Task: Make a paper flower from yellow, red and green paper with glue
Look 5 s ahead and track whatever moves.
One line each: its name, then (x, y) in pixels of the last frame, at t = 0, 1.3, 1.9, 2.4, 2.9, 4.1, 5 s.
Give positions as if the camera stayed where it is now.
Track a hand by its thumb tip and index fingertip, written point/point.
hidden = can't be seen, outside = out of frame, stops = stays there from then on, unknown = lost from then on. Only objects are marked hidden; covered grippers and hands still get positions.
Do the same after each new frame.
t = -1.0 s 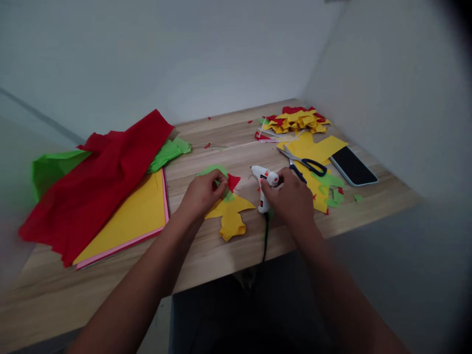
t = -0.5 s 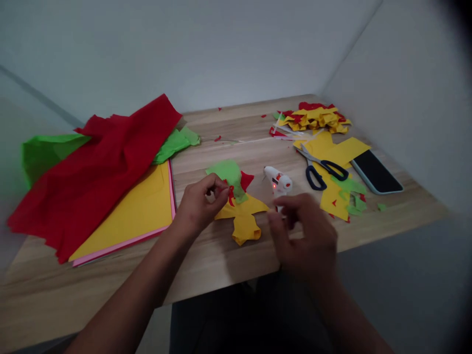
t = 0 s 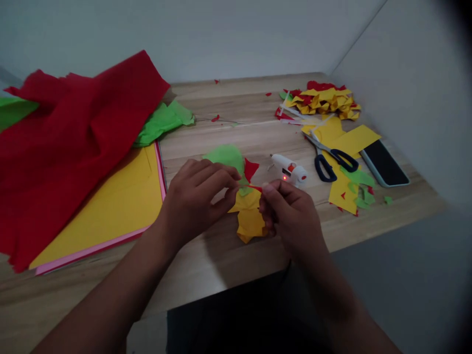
long thin red paper strip: (255, 188) (245, 194) (244, 198) (244, 201) (242, 196) (240, 199) (245, 198)
left hand: (234, 187)/(234, 192) (231, 191)/(228, 199) (237, 191)/(233, 208) (231, 190)/(233, 204) (231, 190)/(233, 205) (231, 198)/(229, 197) (222, 213)/(235, 202)
right hand: (260, 183)/(264, 204) (253, 192)/(259, 202) (249, 194)/(258, 206) (245, 196)/(254, 207) (246, 191)/(257, 204) (253, 196)/(257, 198) (254, 218)/(246, 200)

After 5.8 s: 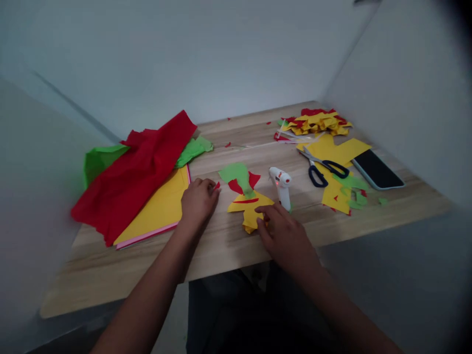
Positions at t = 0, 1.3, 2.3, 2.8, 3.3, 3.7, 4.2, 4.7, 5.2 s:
white hot glue gun: (281, 182) (302, 178) (294, 181) (293, 181) (306, 180) (302, 178) (186, 225) (43, 280) (63, 268)
short red paper strip: (218, 186) (232, 198) (240, 225) (234, 223) hidden hidden hidden hidden hidden
left hand: (217, 188)/(214, 188) (240, 199)/(241, 198) (239, 209)/(237, 209) (234, 208)/(244, 208) (132, 225)/(105, 209) (233, 217)/(235, 207) (167, 255)/(170, 244) (31, 336)/(15, 324) outside
right hand: (264, 219)/(257, 213) (290, 186)/(285, 181) (284, 189)/(281, 184) (283, 189)/(280, 186) (297, 187)/(288, 186) (284, 205)/(285, 177) (179, 254)/(180, 236) (41, 297)/(58, 277) (65, 281)/(82, 254)

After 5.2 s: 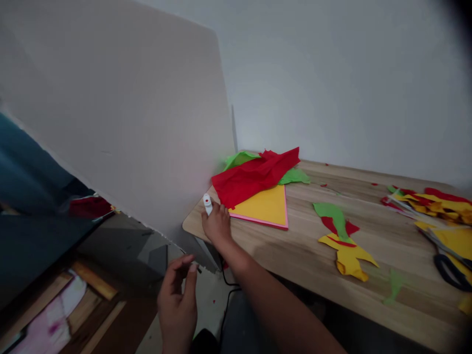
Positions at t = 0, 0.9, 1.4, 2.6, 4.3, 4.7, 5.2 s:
white hot glue gun: (207, 204) (220, 201) (220, 201) (220, 201) (303, 257) (434, 283) (419, 266)
yellow, green and red paper flower: (343, 242) (343, 242) (357, 237) (354, 239) (348, 240) stops
long thin red paper strip: (342, 243) (342, 243) (354, 237) (352, 238) (353, 240) (353, 240) (338, 238)
left hand: (196, 266)/(190, 262) (332, 237)/(322, 230) (350, 234)/(337, 233) (350, 233)/(338, 227) (333, 286)/(316, 254) (342, 236)/(344, 232) (345, 249)/(341, 245)
right hand: (206, 211)/(213, 202) (358, 249)/(364, 246) (370, 247)/(374, 242) (370, 252)/(368, 253) (329, 283)/(327, 259) (430, 283)/(411, 299) (407, 274)/(417, 295)

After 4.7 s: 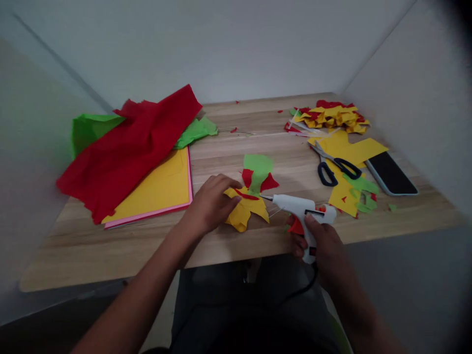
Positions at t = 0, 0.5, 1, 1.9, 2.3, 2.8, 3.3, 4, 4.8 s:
white hot glue gun: (305, 213) (296, 199) (285, 200) (282, 198) (281, 198) (282, 192) (306, 185) (305, 194) (303, 195)
left hand: (238, 196)/(241, 189) (249, 203)/(247, 200) (250, 205)/(249, 199) (251, 203)/(251, 197) (250, 205)/(251, 198) (251, 206)/(249, 191) (247, 204)/(251, 200) (240, 177)/(237, 180) (218, 152)/(213, 169)
right hand: (303, 212)/(294, 230) (290, 209)/(298, 223) (273, 209)/(279, 217) (274, 205)/(283, 215) (275, 207)/(287, 221) (291, 202)/(296, 218) (308, 194)/(299, 201) (293, 201)/(289, 205) (292, 202)/(288, 208)

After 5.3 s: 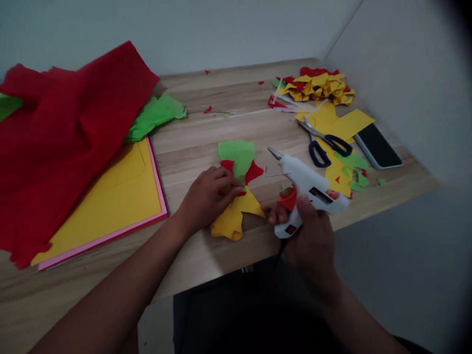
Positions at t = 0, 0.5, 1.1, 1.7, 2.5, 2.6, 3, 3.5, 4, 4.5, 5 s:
white hot glue gun: (306, 189) (283, 186) (281, 187) (280, 205) (280, 200) (281, 200) (284, 203) (308, 188) (290, 187) (291, 187) (295, 189)
left hand: (241, 191)/(242, 190) (238, 186)/(236, 189) (239, 190)/(238, 191) (235, 190)/(234, 193) (233, 189)/(232, 193) (234, 189)/(233, 193) (234, 190)/(234, 192) (230, 186)/(237, 179) (240, 194)/(240, 194) (243, 195)/(241, 198) (238, 187)/(240, 185)
right hand: (300, 193)/(284, 197) (275, 192)/(265, 194) (273, 194)/(263, 196) (268, 216)/(276, 218) (268, 210)/(273, 210) (269, 209)/(274, 210) (271, 213)/(274, 207) (308, 193)/(289, 201) (282, 188)/(272, 199) (281, 190)/(271, 200) (286, 193)/(274, 201)

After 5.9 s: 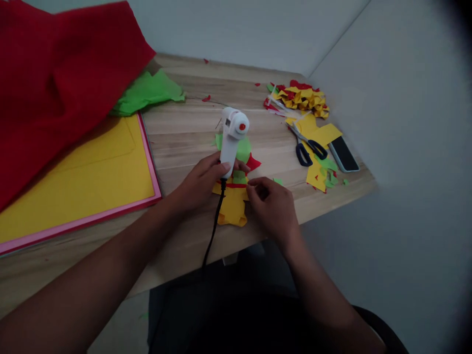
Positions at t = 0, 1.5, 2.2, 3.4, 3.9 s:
left hand: (233, 166)/(242, 171) (237, 171)/(247, 171) (230, 166)/(233, 171) unknown
right hand: (250, 189)/(247, 188) (248, 195)/(240, 188) (250, 199)/(245, 185) (250, 209)/(244, 202) (252, 206)/(247, 199)

